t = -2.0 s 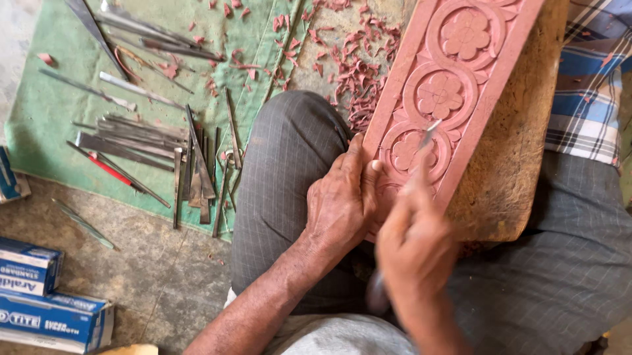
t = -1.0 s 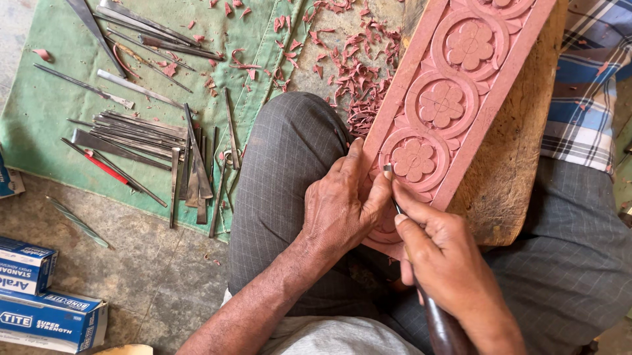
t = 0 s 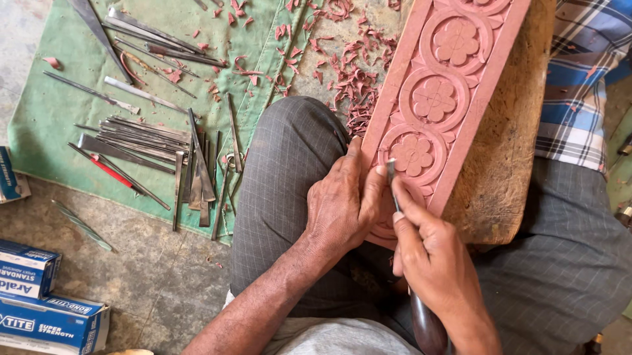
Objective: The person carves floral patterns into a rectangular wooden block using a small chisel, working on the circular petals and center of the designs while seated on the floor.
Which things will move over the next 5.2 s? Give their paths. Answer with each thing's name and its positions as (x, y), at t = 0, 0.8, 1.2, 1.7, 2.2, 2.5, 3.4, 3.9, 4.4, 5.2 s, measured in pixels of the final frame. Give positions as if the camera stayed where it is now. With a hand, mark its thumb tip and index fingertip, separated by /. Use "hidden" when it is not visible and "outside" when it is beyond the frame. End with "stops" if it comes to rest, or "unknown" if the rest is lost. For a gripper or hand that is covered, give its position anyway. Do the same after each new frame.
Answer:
pink carved wooden block: (433, 99) (435, 104) (432, 101) (436, 105) (463, 128) (487, 134) (499, 150) (499, 153) (506, 153) (502, 156)
small chisel with dark wooden handle: (409, 251) (379, 245) (439, 216) (403, 252) (512, 284) (519, 309) (522, 285) (517, 288) (496, 288) (515, 293)
left hand: (379, 171)/(353, 139) (376, 168)/(358, 141) (369, 164)/(355, 139) (371, 172)/(357, 142) (445, 227)/(416, 185) (448, 229)/(438, 104) (488, 242)/(469, 131) (490, 229)/(470, 135) (491, 244)/(474, 133) (491, 231)/(475, 136)
right hand: (398, 215)/(397, 178) (378, 204)/(380, 173) (446, 181)/(457, 141) (392, 216)/(390, 181) (512, 254)/(517, 213) (511, 280)/(506, 240) (502, 262)/(474, 228) (496, 266)/(468, 234) (478, 260)/(464, 239) (495, 269)/(471, 237)

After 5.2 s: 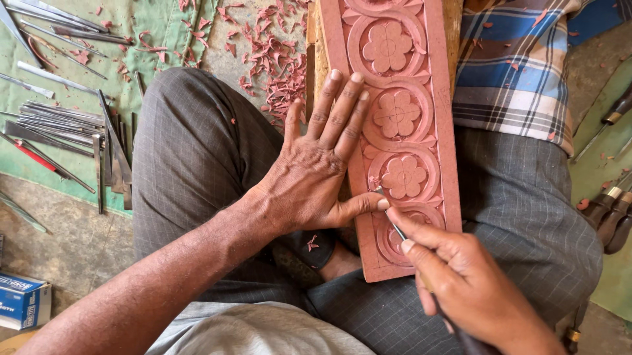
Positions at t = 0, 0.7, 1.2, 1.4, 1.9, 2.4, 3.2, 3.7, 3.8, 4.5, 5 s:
pink carved wooden block: (396, 113) (396, 116) (402, 125) (402, 122) (399, 123) (397, 126) (396, 125) (399, 133) (394, 135) (395, 129) (397, 135)
small chisel with dark wooden handle: (429, 279) (397, 279) (420, 276) (415, 289) (398, 284) (409, 277) (413, 292) (414, 242) (420, 257) (389, 288) (398, 298)
left hand: (390, 206)/(362, 91) (385, 197)/(364, 96) (389, 237)/(370, 106) (393, 227)/(370, 104) (387, 205)/(367, 105) (390, 227)/(366, 110) (388, 212)/(367, 108) (386, 216)/(364, 116) (387, 227)/(364, 117) (384, 209)/(362, 114) (378, 238)/(362, 107)
right hand: (407, 251)/(390, 213) (379, 243)/(378, 200) (416, 240)/(421, 192) (401, 258)/(394, 218) (384, 254)/(378, 214) (411, 240)/(418, 192) (398, 261)/(387, 221) (418, 215)/(435, 171) (419, 225)/(434, 177) (374, 255)/(371, 217) (393, 267)/(392, 221)

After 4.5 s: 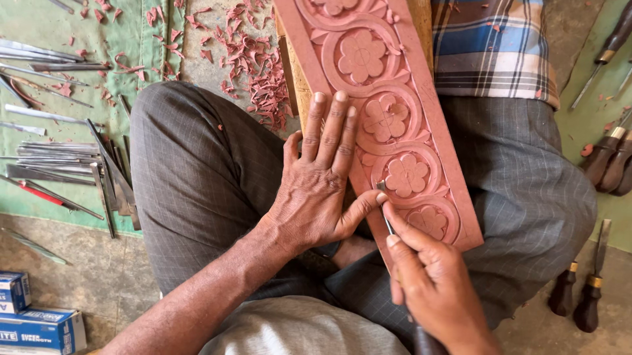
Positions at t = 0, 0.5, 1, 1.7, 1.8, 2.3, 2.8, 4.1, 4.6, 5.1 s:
small chisel with dark wooden handle: (404, 273) (415, 282) (429, 278) (419, 251) (406, 271) (413, 281) (410, 263) (380, 274) (386, 275) (389, 248)
left hand: (387, 198)/(350, 108) (386, 227)/(349, 100) (391, 210)/(344, 96) (389, 212)/(347, 101) (389, 211)/(347, 98) (386, 199)/(346, 99) (388, 206)/(346, 97) (377, 197)/(339, 99) (373, 189)/(334, 100) (370, 191)/(333, 98)
right hand: (384, 243)/(376, 206) (404, 253)/(398, 207) (411, 248)/(389, 207) (425, 214)/(442, 166) (401, 233)/(401, 191) (394, 243)/(384, 207) (406, 223)/(411, 179) (375, 237)/(374, 204) (376, 234)/(372, 198) (399, 216)/(424, 173)

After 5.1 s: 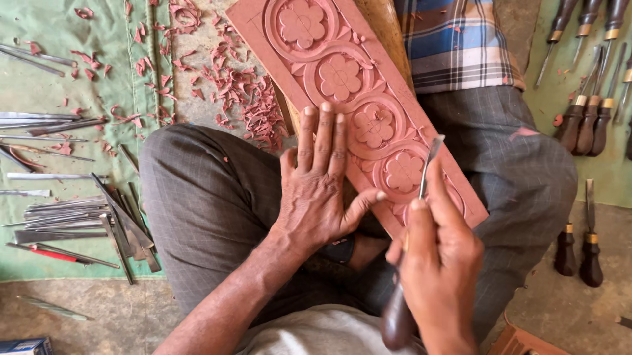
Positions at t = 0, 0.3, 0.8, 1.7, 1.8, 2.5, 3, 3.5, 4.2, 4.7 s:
pink carved wooden block: (373, 124) (372, 127) (370, 126) (368, 126) (368, 127) (366, 124) (366, 127) (363, 130) (358, 130) (358, 132)
small chisel with dark wooden handle: (410, 242) (396, 265) (403, 263) (394, 257) (389, 265) (388, 257) (378, 247) (378, 259) (362, 247) (395, 253)
left hand: (382, 193)/(335, 115) (383, 201)/(337, 104) (383, 190)/(333, 97) (373, 180)/(327, 98) (379, 189)/(330, 97) (378, 183)/(326, 96) (371, 170)/(325, 98) (374, 185)/(323, 99) (372, 175)/(319, 100) (372, 180)/(319, 101)
right hand: (414, 211)/(428, 169) (385, 230)/(384, 195) (388, 228)/(378, 195) (392, 226)/(402, 180) (384, 228)/(390, 184) (381, 226)/(372, 189) (380, 217)/(387, 174) (376, 226)/(372, 190) (363, 210)/(371, 176) (391, 211)/(398, 173)

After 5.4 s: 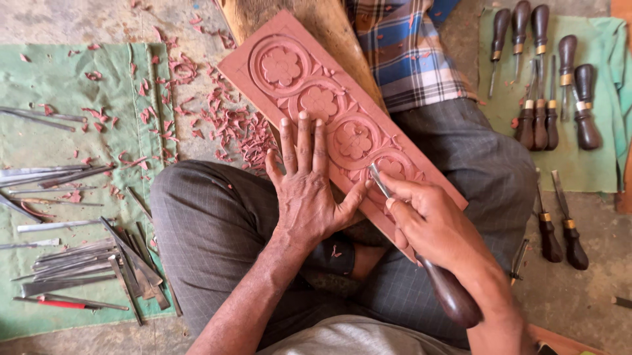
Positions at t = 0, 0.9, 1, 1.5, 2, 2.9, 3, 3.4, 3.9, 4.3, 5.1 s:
pink carved wooden block: (353, 139) (358, 128) stops
small chisel with dark wooden handle: (412, 235) (516, 223) (512, 221) (513, 221) (513, 225) (505, 223) (506, 223) (507, 222) (502, 224) (499, 226) (498, 227)
left hand: (369, 183)/(316, 120) (414, 192)/(385, 141) (442, 248)/(442, 211) (438, 240)/(429, 221) (394, 207)/(359, 161) (405, 248)/(385, 247) (428, 277)/(404, 273) (410, 231)/(380, 208) (422, 256)/(390, 202) (412, 277)/(384, 209) (439, 304)/(434, 279)
right hand: (389, 198)/(382, 167) (523, 198)/(529, 179) (519, 197)/(526, 178) (521, 197)/(527, 177) (521, 199)/(522, 182) (514, 197)/(513, 180) (514, 199)/(513, 181) (515, 198)/(517, 179) (511, 199)/(511, 181) (507, 199)/(507, 181) (506, 201)/(506, 183)

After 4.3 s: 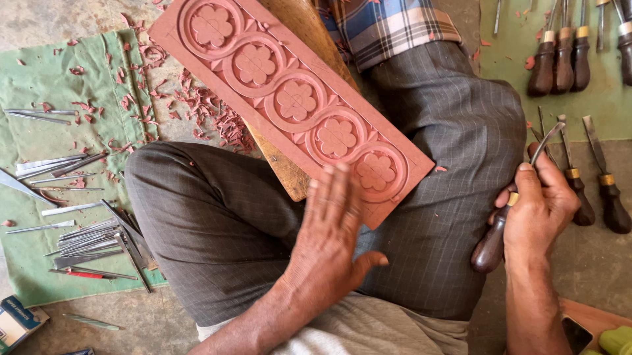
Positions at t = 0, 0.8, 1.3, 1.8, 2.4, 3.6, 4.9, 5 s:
small chisel with dark wooden handle: (513, 199) (512, 201) (512, 202) (390, 267) (396, 260) (401, 257) (390, 252) (395, 254)
left hand: (389, 261)/(356, 187) (411, 292)/(409, 264) (402, 282)/(401, 250) (360, 216)/(300, 111) (369, 210)/(295, 127) (364, 190)/(288, 128) (363, 181)/(291, 125) (366, 186)/(293, 126)
right hand: (523, 166)/(526, 143) (522, 169)/(524, 146) (521, 171)/(524, 148) (381, 237)/(382, 192) (378, 230)/(375, 188) (381, 226)/(368, 196) (367, 217)/(363, 189) (372, 220)/(366, 192)

